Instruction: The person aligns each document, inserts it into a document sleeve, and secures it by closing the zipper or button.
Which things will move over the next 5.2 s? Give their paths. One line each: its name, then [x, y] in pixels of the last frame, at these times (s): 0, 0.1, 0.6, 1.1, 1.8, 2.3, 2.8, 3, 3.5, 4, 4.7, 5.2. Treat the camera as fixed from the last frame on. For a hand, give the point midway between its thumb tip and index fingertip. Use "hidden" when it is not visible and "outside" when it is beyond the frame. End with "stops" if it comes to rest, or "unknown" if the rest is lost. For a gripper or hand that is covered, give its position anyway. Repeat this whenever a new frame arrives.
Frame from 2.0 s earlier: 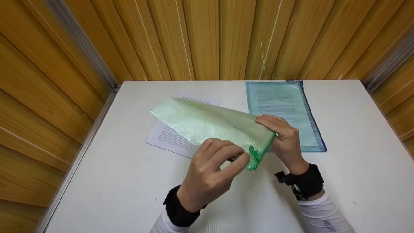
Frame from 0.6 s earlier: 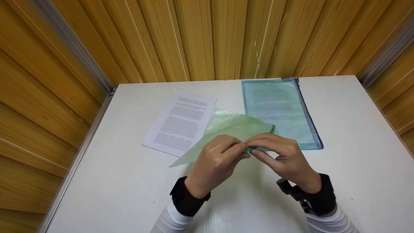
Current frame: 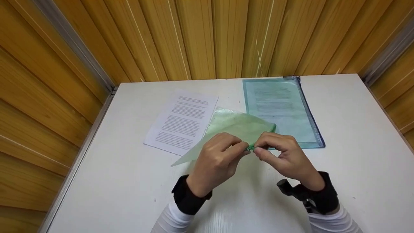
green zippered document sleeve: [228, 131] [227, 131] [229, 130] [230, 130] [229, 132] [230, 133] [230, 133] [230, 133] [232, 138] [231, 140] stops
left hand: [253, 152] [253, 152] [251, 150] [247, 146] [244, 143] [242, 142] [240, 141] [240, 140] [235, 139] [232, 138] [229, 137] [227, 136]
right hand: [259, 154] [260, 154] [262, 151] [262, 149] [262, 147] [263, 146] [264, 144] [264, 144] [266, 142] [267, 139] stops

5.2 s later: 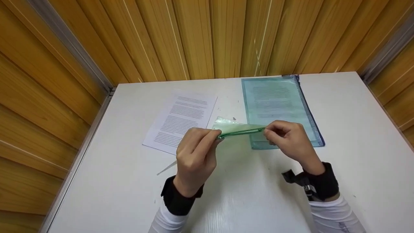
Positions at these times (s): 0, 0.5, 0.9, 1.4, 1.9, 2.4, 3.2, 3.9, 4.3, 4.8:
green zippered document sleeve: [226, 140] [223, 141] [219, 140] stops
left hand: [225, 136] [221, 135] [214, 133] [214, 134] [211, 133] [212, 134] [211, 134] [209, 134] stops
right hand: [268, 136] [269, 134] [270, 133] [270, 133] [272, 133] [274, 132] [276, 131] [279, 131] stops

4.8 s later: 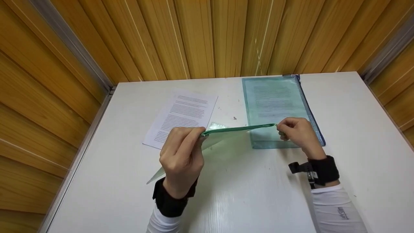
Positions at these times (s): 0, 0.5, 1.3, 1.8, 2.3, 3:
green zippered document sleeve: [217, 139] [218, 139] [221, 139] [224, 139] [229, 141] hidden
left hand: [207, 132] [209, 133] [210, 132] [214, 134] [226, 139] unknown
right hand: [281, 130] [282, 130] [278, 132] [272, 135] [258, 139] unknown

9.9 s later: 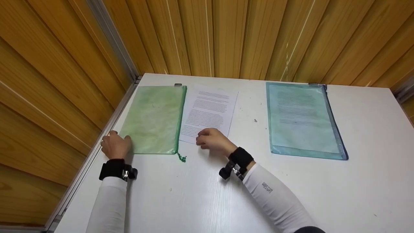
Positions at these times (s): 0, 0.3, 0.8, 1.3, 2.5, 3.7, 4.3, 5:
white printed document: [209, 115] [209, 115] [209, 115] [209, 115] [211, 116] [214, 118] [215, 119] [222, 125]
left hand: [124, 137] [141, 134] [192, 136] [227, 143] [231, 148] [230, 146] [233, 150] [241, 152]
right hand: [201, 140] [208, 140] [216, 139] [240, 132] [243, 137] [247, 135] [247, 135] [248, 141]

